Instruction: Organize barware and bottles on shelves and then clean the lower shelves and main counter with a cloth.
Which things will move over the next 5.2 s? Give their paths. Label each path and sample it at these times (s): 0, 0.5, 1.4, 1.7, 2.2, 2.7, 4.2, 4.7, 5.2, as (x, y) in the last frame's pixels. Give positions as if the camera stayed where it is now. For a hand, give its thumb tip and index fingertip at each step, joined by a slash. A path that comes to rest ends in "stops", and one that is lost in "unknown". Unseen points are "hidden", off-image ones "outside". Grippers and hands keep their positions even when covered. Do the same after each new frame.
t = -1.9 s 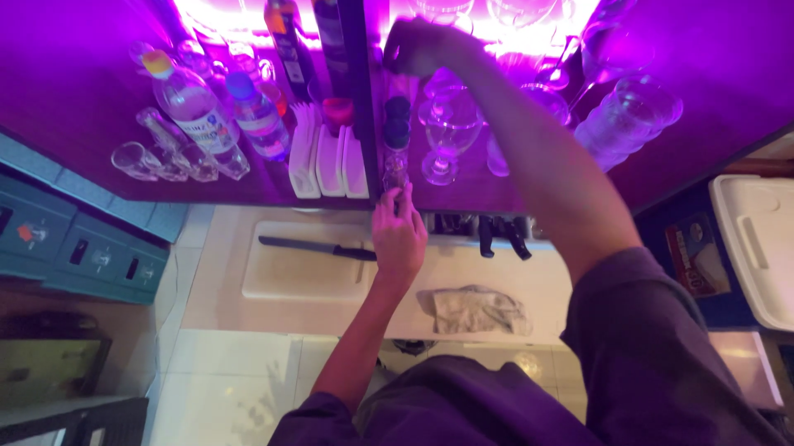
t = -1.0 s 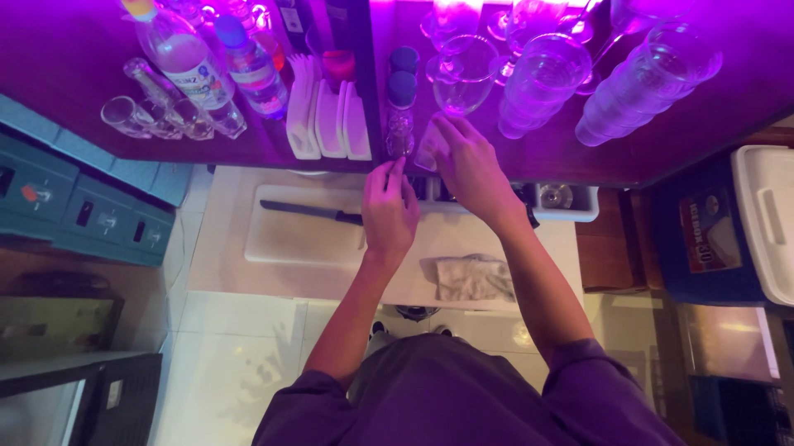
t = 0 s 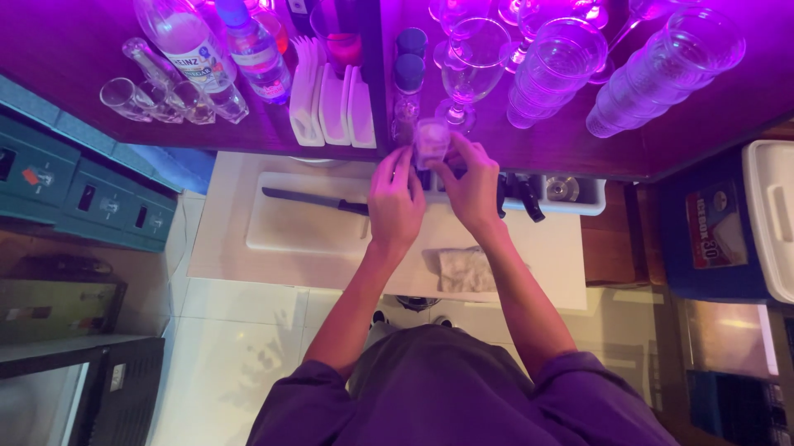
small clear plastic container: (431, 142) (406, 137) (405, 126) (404, 126) (403, 135) stops
clear shot glass: (230, 105) (230, 105) (230, 105) (230, 105) (230, 105) (227, 105) (258, 113) stops
clear shot glass: (192, 103) (192, 103) (192, 103) (192, 103) (192, 103) (192, 103) (181, 103) (214, 112) (220, 114)
left hand: (411, 173)/(407, 147) (396, 180)/(386, 152) (392, 180)/(384, 154) (378, 181)/(372, 154) (299, 188)/(287, 168) (170, 136)/(152, 113) (155, 135)/(142, 108) (192, 148)/(185, 112) (194, 150)/(190, 118)
right hand: (431, 162)/(453, 124) (402, 160)/(422, 124) (397, 149)/(418, 114) (393, 151)/(416, 112) (316, 191)/(322, 164) (208, 129)/(233, 91) (175, 127)/(202, 98) (212, 143)/(218, 116) (221, 145)/(238, 121)

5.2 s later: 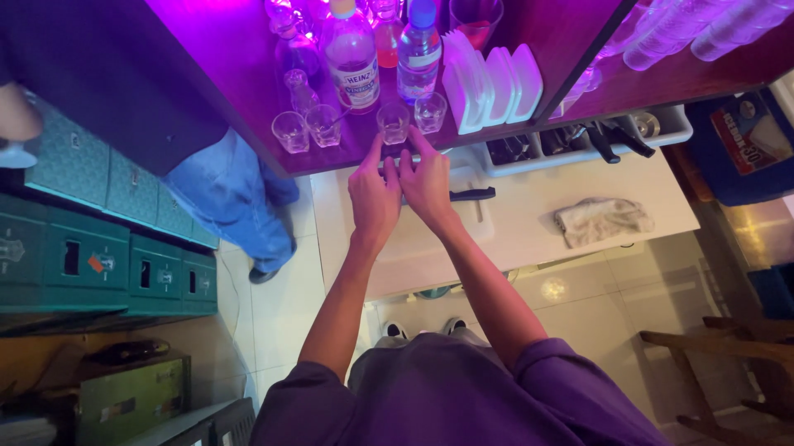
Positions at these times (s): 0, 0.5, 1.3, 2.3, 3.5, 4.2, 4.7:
clear shot glass: (324, 125) (324, 125) (327, 125) (350, 128) stops
clear shot glass: (290, 131) (290, 131) (290, 131) (290, 131) (310, 138) stops
left hand: (390, 160)/(377, 131) (385, 166)/(369, 137) (329, 162)/(315, 136) (308, 177)/(279, 150) (321, 183)/(296, 157) stops
right hand: (403, 151)/(410, 125) (404, 160)/(415, 131) (346, 161)/(342, 121) (343, 181)/(335, 147) (340, 183)/(330, 135) stops

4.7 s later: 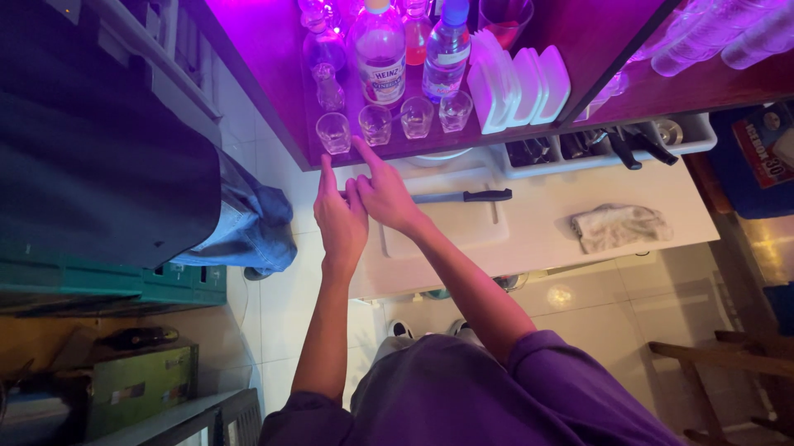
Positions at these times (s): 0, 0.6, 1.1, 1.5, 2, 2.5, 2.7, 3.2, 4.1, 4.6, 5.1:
off-white cleaning cloth: (620, 228) (620, 228) (620, 228) (620, 228) (656, 223) (750, 284) outside outside outside outside outside
left hand: (352, 180)/(322, 151) (422, 256)/(418, 225) (545, 298)/(556, 278) (635, 275)/(658, 251) (663, 240)/(675, 217) outside outside outside outside outside outside
right hand: (361, 176)/(356, 128) (423, 254)/(424, 217) (553, 300)/(562, 279) (663, 372)/(660, 356) outside/(758, 444) outside outside outside outside outside outside

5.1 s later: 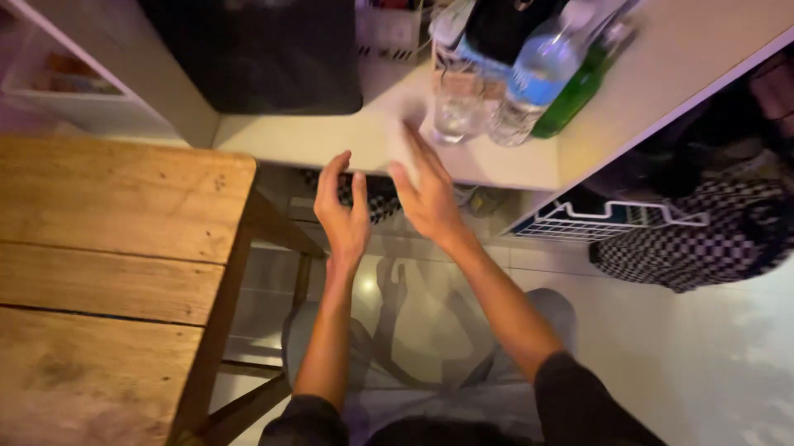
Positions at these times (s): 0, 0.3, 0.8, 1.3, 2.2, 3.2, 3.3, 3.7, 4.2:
off-white cleaning cloth: (407, 142) (379, 135) (286, 140) (240, 134) (464, 174) (357, 160) (335, 156) (317, 151) (428, 169)
left hand: (359, 174)/(348, 154) (341, 207)/(334, 193) (306, 214)/(301, 202) (301, 233)/(300, 225) (420, 211)/(423, 203) (315, 200)/(309, 190) (304, 199)/(299, 191) (303, 204)/(298, 196) (354, 202)/(354, 195)
right hand: (393, 166)/(402, 131) (352, 171)/(354, 132) (286, 164)/(258, 138) (245, 158)/(218, 138) (479, 210)/(466, 180) (332, 186)/(341, 153) (308, 187)/(317, 151) (320, 187)/(310, 155) (434, 202)/(425, 167)

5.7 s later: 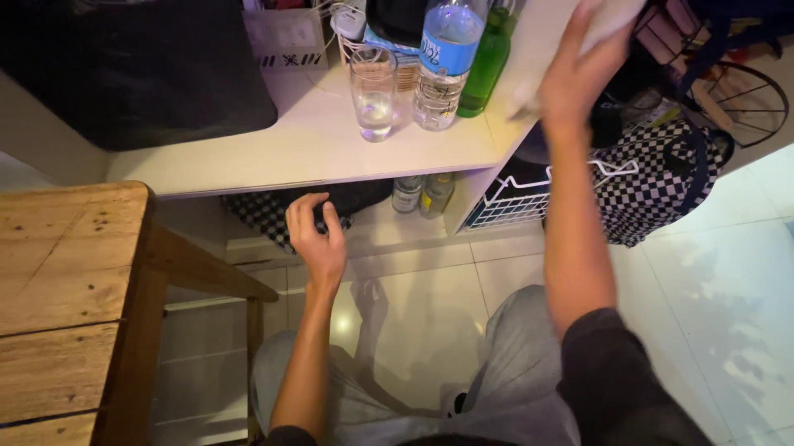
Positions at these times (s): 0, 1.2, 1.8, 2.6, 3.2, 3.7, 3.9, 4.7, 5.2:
off-white cleaning cloth: (595, 35) (533, 104) (554, 84) (591, 48) (501, 125) (450, 162) (428, 168) stops
tall clear drinking glass: (375, 94) (375, 94) (375, 94) (375, 94) (375, 94) (375, 94) (375, 94) (302, 62) (293, 47)
left hand: (326, 204)/(322, 197) (324, 209)/(322, 202) (294, 193)/(289, 185) (304, 147)/(278, 132) (301, 142)/(277, 129) (311, 141)/(285, 127) (363, 126)/(315, 95) (327, 76)/(269, 47) (323, 74)/(267, 56)
right hand: (589, 6)/outside (508, 104)/(553, 93) unknown

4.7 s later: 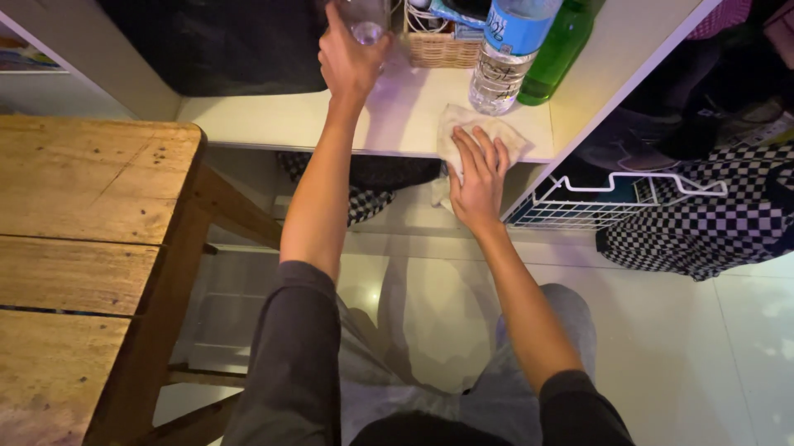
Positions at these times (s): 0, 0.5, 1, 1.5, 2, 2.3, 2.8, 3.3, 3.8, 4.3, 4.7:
off-white cleaning cloth: (478, 146) (479, 145) (438, 135) (445, 136) (435, 122) (449, 137) (497, 157) (491, 145) (475, 103) (486, 128) (486, 134)
tall clear drinking glass: (365, 22) (358, 6) (362, 40) stops
water bottle with light blue label: (510, 47) (510, 47) (510, 47) (510, 47) (510, 47) (510, 47) (506, 36) (396, 50) stops
left hand: (388, 40)/(336, 4) (385, 38)/(334, 14) (340, 99)/(321, 83) (333, 97)/(317, 87) (336, 99)/(322, 92) (410, 91)/(380, 68) (529, 56)/(478, 9) (423, 56)/(368, 22) (482, 91)/(443, 49) (580, 64)/(549, 17) (565, 64)/(538, 21)
right hand: (449, 167)/(454, 136) (448, 167)/(456, 134) (408, 132)/(419, 103) (417, 150)/(422, 120) (400, 113)/(414, 83) (418, 146)/(426, 121) (461, 168)/(467, 139) (452, 148)/(459, 122) (446, 108)/(450, 83) (453, 151)/(467, 116) (459, 162)/(465, 121)

